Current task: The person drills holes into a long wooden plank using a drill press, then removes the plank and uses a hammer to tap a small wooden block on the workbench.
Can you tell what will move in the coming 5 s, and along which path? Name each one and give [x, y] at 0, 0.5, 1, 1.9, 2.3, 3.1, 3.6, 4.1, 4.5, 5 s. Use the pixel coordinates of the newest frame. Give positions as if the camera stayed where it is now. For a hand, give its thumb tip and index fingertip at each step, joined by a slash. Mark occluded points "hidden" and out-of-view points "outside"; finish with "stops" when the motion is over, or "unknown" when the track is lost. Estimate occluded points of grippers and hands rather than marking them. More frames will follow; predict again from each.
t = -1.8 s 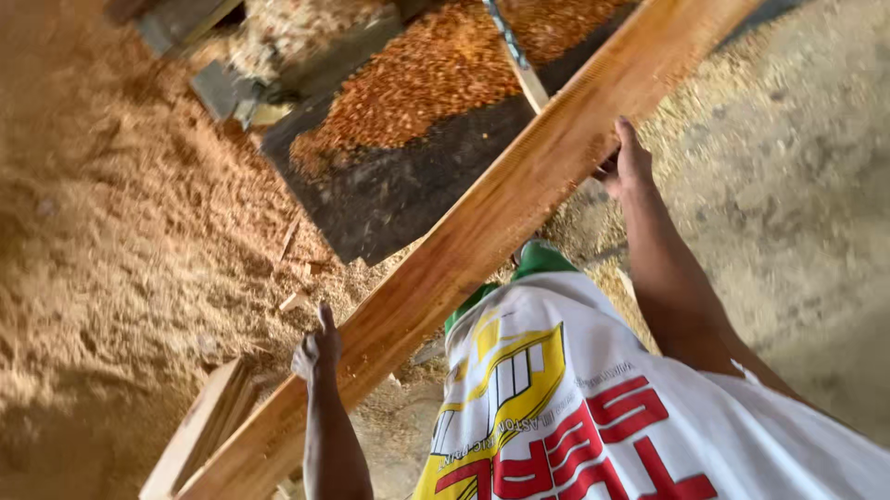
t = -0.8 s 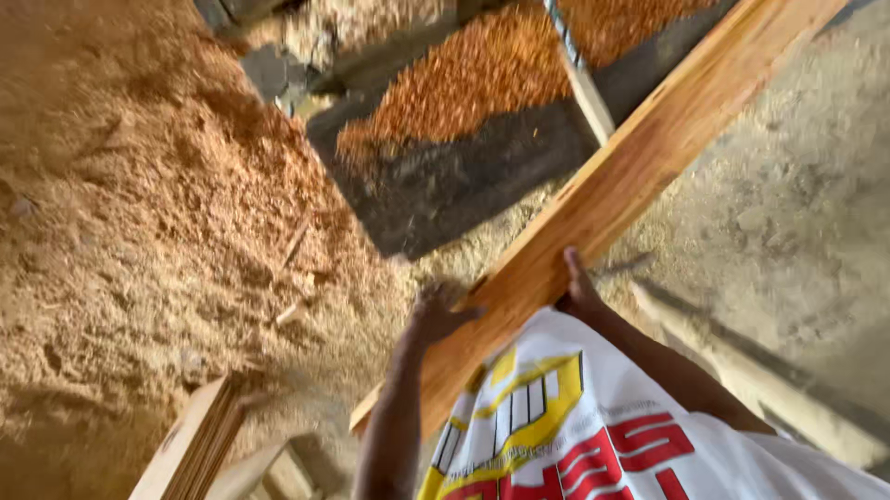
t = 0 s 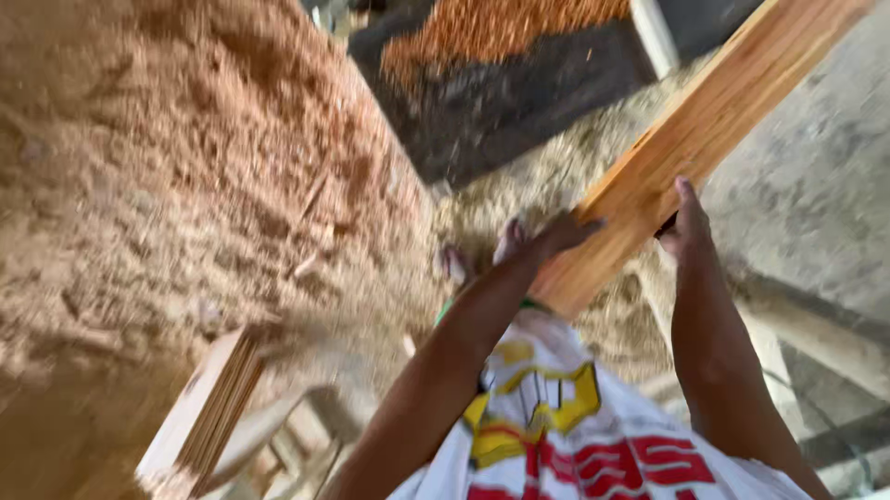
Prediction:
long wooden plank: [702, 136] [676, 183] [630, 211] [680, 94] stops
small wooden block: hidden hidden hidden outside outside outside outside [493, 49] stops
drill chuck with long bit: outside outside outside outside outside outside outside outside [605, 11] [585, 76]
left hand: [626, 222]/[593, 219] [552, 265]/[539, 239] [314, 221]/[296, 234] outside outside outside outside outside outside outside
right hand: [681, 166]/[657, 163] [661, 251]/[634, 249] [634, 264]/[663, 304] [509, 270]/[526, 294] [420, 129]/[469, 128] [558, 40]/[554, 50] [560, 23]/[559, 35] [504, 112]/[533, 133] [550, 9]/outside [528, 76]/[559, 61]

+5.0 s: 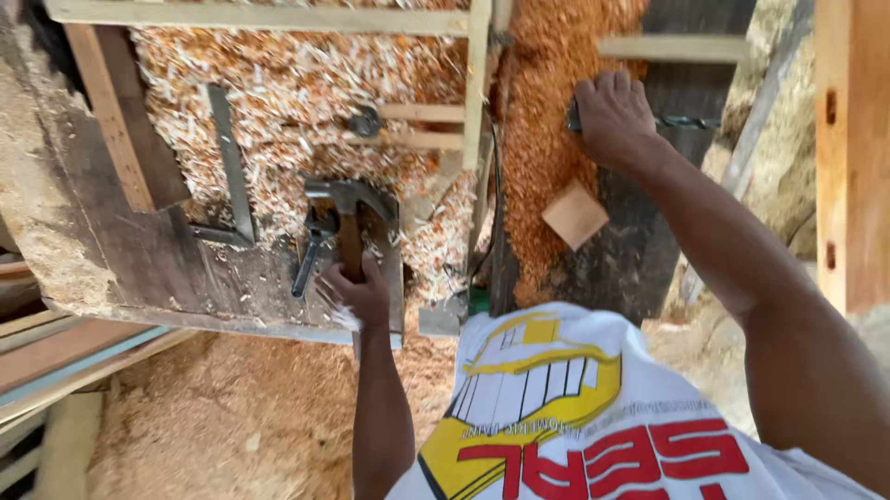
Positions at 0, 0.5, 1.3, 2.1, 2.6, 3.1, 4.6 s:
drill chuck with long bit: [654, 121] [595, 142] [610, 143] stops
left hand: [365, 252]/[344, 268] [350, 251]/[330, 266] [432, 236]/[416, 222] [425, 33]/[444, 30] [411, 46]/[427, 52] [413, 37]/[424, 50] [422, 59]/[431, 46]
right hand: [575, 134]/[583, 91] [581, 174]/[592, 126] [647, 182]/[641, 196] [643, 188]/[634, 216] [643, 196]/[631, 223] [646, 197]/[633, 225] [650, 198]/[637, 226]

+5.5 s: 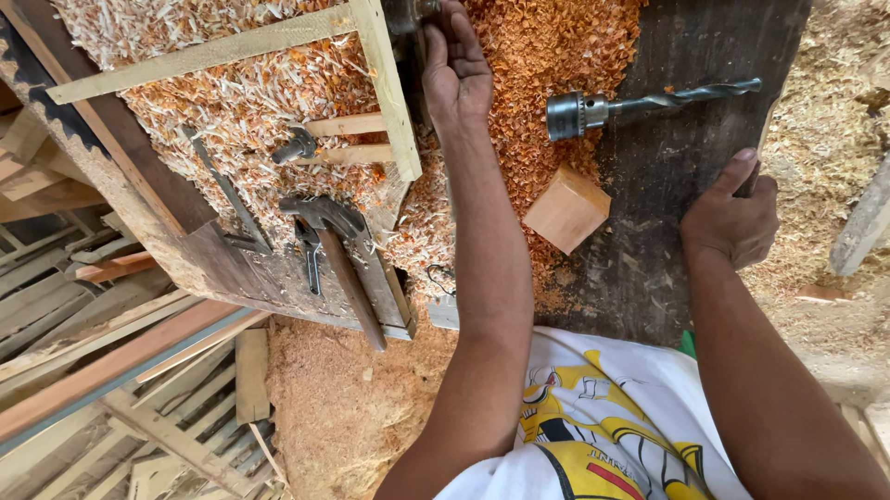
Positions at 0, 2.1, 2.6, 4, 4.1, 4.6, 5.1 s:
dark metal wrench: [311, 258] [311, 258] [311, 258] [287, 131] [359, 42] outside outside
right hand: [749, 152]/[739, 184] [783, 122]/[786, 144] [776, 117]/[773, 140] [736, 138]/[721, 175] [732, 140]/[719, 177] [716, 150]/[710, 180] [712, 157]/[707, 184]

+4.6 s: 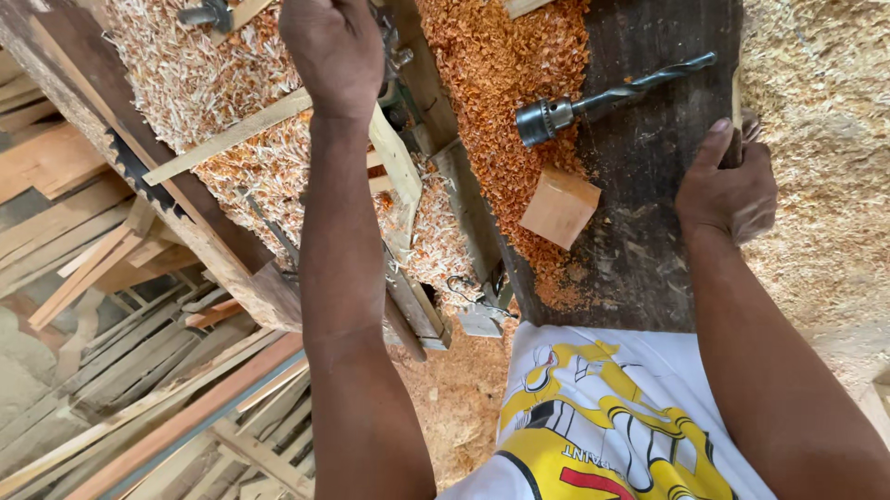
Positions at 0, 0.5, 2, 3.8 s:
dark metal wrench: [338, 45] [343, 3] [350, 2] outside
left hand: outside/[351, 13] outside outside/[376, 14] outside
right hand: [723, 123]/[729, 154] [721, 130]/[727, 158] [718, 138]/[729, 160] [717, 172]/[720, 185]

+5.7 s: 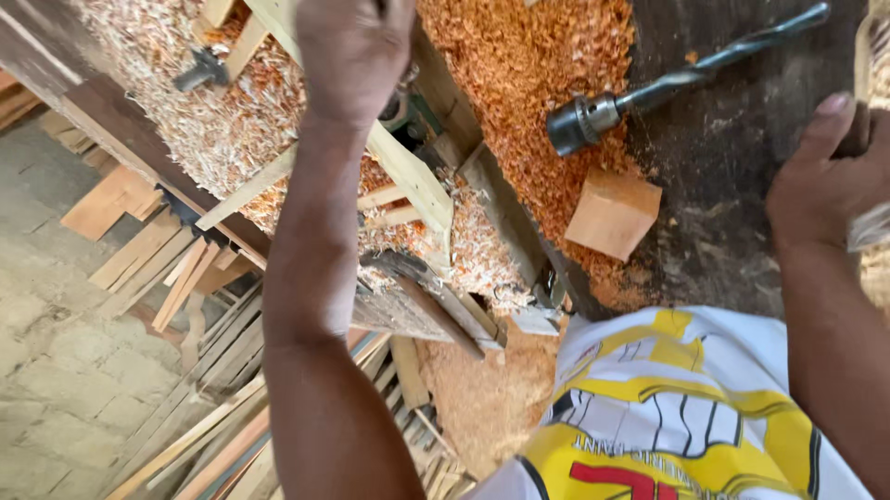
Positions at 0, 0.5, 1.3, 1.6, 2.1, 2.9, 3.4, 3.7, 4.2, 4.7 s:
dark metal wrench: hidden [334, 1] [319, 21] [351, 17] [349, 29] [333, 49] [356, 68] [354, 53] [313, 13] [284, 72]
left hand: outside outside outside/[351, 8] outside/[372, 15] [385, 8]/[372, 41] [365, 13]/[366, 39] [359, 70]/[382, 61] [386, 35]/[390, 58] outside/[350, 8] [309, 53]/[290, 47]
right hand: [828, 123]/[819, 141] [830, 124]/[827, 140] [826, 127]/[829, 132] [827, 124]/[827, 134] [839, 111]/[829, 126] [834, 97]/[816, 127] [835, 105]/[826, 101] [834, 102]/[820, 117] [662, 223]/[711, 175] [397, 114]/[417, 56]

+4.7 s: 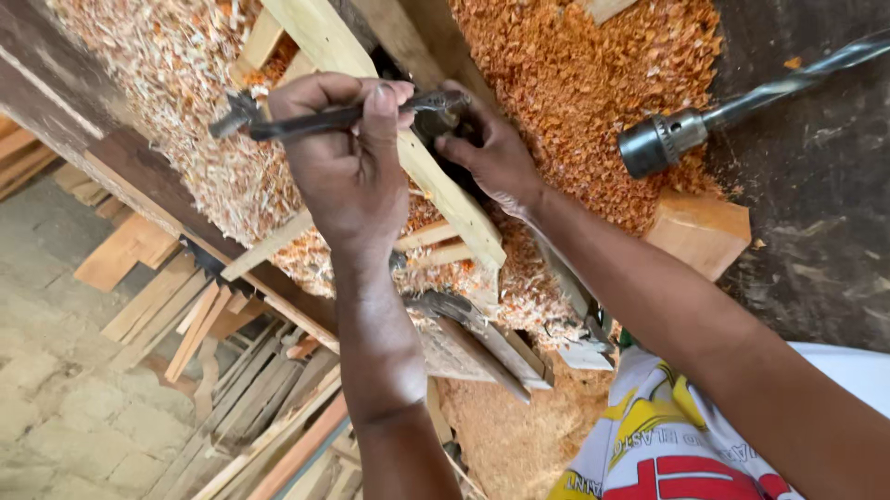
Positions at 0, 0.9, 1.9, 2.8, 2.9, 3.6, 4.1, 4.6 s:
dark metal wrench: [348, 117] [387, 127] [394, 90] [394, 117] [393, 128] [393, 79] [386, 86] [417, 59]
left hand: [377, 95]/[353, 91] [410, 96]/[392, 99] [421, 82]/[399, 78] [427, 99]/[412, 97] [417, 106]/[400, 112] [412, 64]/[391, 63] [409, 47]/[394, 47] [433, 60]/[412, 50]
right hand: [440, 150]/[455, 91] [418, 135]/[438, 121] [420, 144]/[428, 106] [415, 126]/[429, 100] [414, 132]/[439, 107] [408, 135]/[423, 101] [421, 145]/[432, 108] [408, 131]/[425, 99]

